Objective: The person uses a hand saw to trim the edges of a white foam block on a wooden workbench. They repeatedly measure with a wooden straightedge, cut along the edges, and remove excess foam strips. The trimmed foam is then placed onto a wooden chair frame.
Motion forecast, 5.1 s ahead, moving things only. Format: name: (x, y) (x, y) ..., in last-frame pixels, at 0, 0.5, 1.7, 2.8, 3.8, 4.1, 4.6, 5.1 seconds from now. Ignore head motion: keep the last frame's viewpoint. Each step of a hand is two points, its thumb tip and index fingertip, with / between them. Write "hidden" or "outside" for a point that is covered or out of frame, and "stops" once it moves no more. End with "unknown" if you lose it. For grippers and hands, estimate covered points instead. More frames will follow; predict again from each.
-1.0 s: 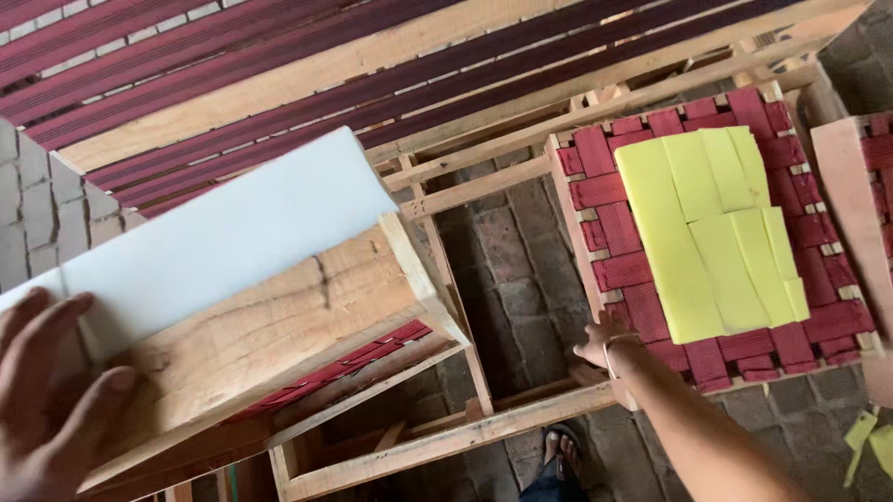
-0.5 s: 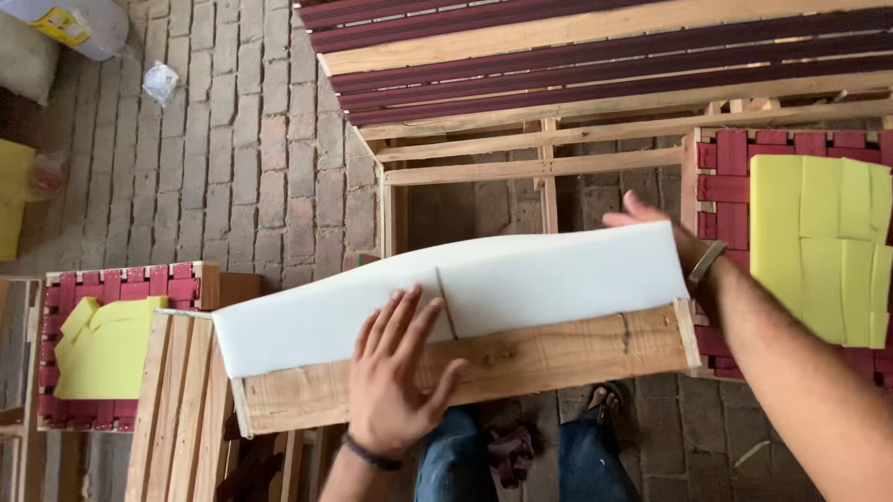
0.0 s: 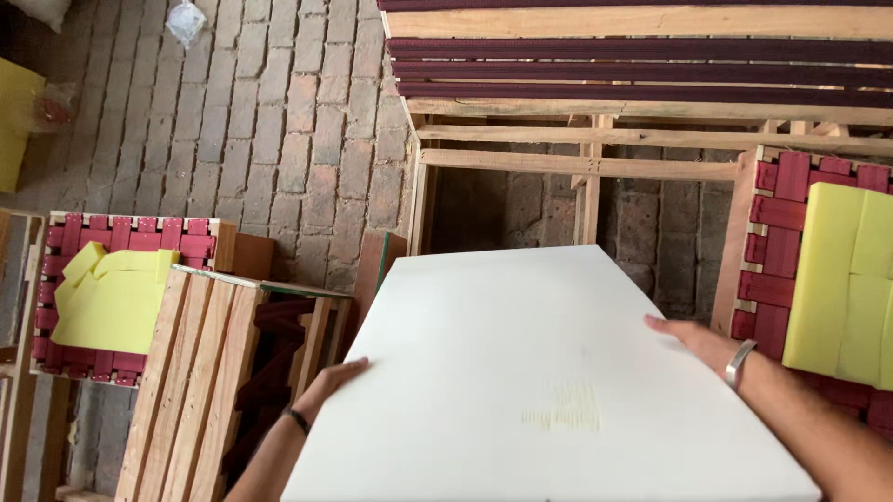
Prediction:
wooden seat frame topped with white foam: (523, 383) (538, 292) (470, 230) (358, 101) stops
red webbed seat frame with yellow foam: (830, 286) (830, 286) (830, 286) (830, 286) outside (658, 1) (658, 112) (752, 255)
left hand: (358, 361)/(362, 363) (400, 320)/(394, 301) (436, 307)/(426, 243) (466, 299)/(456, 274) (499, 227)/(496, 218) (499, 227)/(491, 220) (521, 172)/(531, 191) (621, 192)/(642, 203)
right hand: (651, 323)/(653, 335) (665, 322)/(672, 302) (522, 306)/(536, 242) (583, 273)/(593, 252) (621, 165)/(654, 127) (631, 162)/(672, 134) (600, 240)/(615, 223) (685, 317)/(677, 319)

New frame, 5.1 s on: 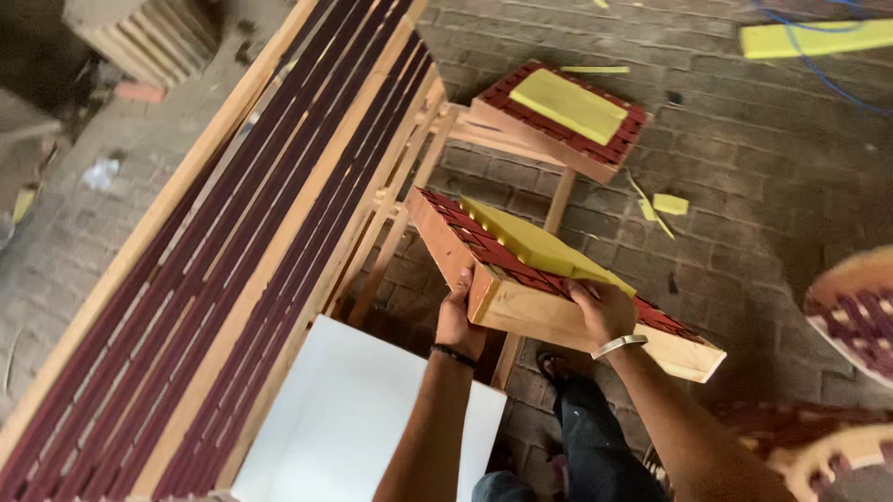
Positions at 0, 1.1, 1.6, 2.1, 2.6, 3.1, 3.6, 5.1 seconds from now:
red webbed seat frame with yellow foam: (551, 279) hidden hidden outside outside outside outside hidden
right hand: (576, 288)/(575, 289) outside outside outside outside outside outside unknown

